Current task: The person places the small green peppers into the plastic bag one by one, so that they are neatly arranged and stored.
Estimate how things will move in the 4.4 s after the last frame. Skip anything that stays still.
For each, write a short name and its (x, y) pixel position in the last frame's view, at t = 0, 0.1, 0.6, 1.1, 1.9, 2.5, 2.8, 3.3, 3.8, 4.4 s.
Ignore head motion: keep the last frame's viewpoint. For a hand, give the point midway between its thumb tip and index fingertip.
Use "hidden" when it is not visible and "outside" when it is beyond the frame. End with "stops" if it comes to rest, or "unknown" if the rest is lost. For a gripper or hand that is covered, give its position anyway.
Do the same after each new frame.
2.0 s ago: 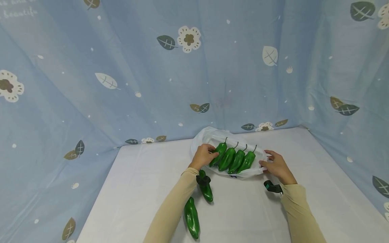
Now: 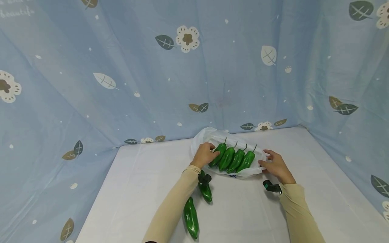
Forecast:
left hand: (217, 151) (216, 149) (210, 146) (200, 150) (182, 162) (177, 173) (176, 178) (176, 188) (180, 198) (183, 205)

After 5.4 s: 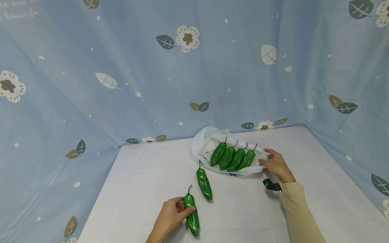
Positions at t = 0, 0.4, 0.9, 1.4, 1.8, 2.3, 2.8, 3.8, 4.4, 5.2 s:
green pepper: (192, 215) (191, 215) (188, 215) (184, 212) (182, 209) (180, 204) (179, 195) (181, 175) (183, 166) (189, 156)
left hand: (189, 207) (188, 207) (184, 205) (181, 202) (179, 200) (178, 197) (177, 187) (179, 169) (181, 161) (187, 151)

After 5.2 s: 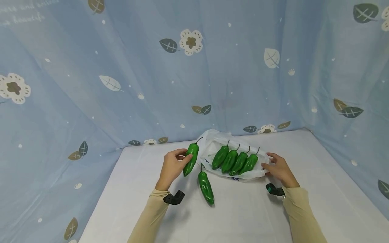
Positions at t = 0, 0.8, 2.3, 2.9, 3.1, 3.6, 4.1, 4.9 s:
green pepper: (191, 159) (198, 151) (207, 149) (210, 149) (211, 150) (212, 152) (215, 155) (215, 156)
left hand: (189, 153) (197, 146) (207, 145) (210, 146) (211, 146) (212, 148) (214, 151) (215, 153)

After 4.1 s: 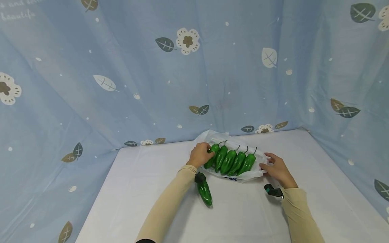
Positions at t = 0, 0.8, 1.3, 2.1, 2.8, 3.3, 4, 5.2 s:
left hand: (212, 152) (212, 153) (213, 153) (208, 146) (197, 147) (191, 154) (191, 168) (198, 178)

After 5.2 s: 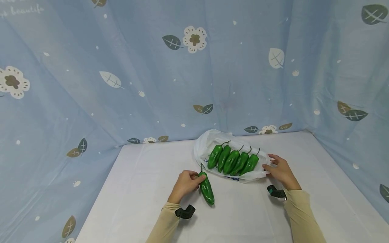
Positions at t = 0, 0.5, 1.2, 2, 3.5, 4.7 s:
green pepper: (207, 188) (207, 189) (204, 189) (196, 183) (189, 167) (198, 151)
left hand: (201, 177) (203, 182) (200, 181) (191, 174) (187, 160) (197, 144)

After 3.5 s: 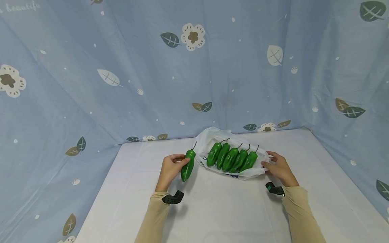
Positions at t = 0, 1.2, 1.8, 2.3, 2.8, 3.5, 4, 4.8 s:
green pepper: (188, 165) (197, 149) (203, 146) (205, 147) (205, 148) (205, 149) stops
left hand: (186, 159) (196, 142) (202, 140) (205, 141) (205, 142) (205, 143) stops

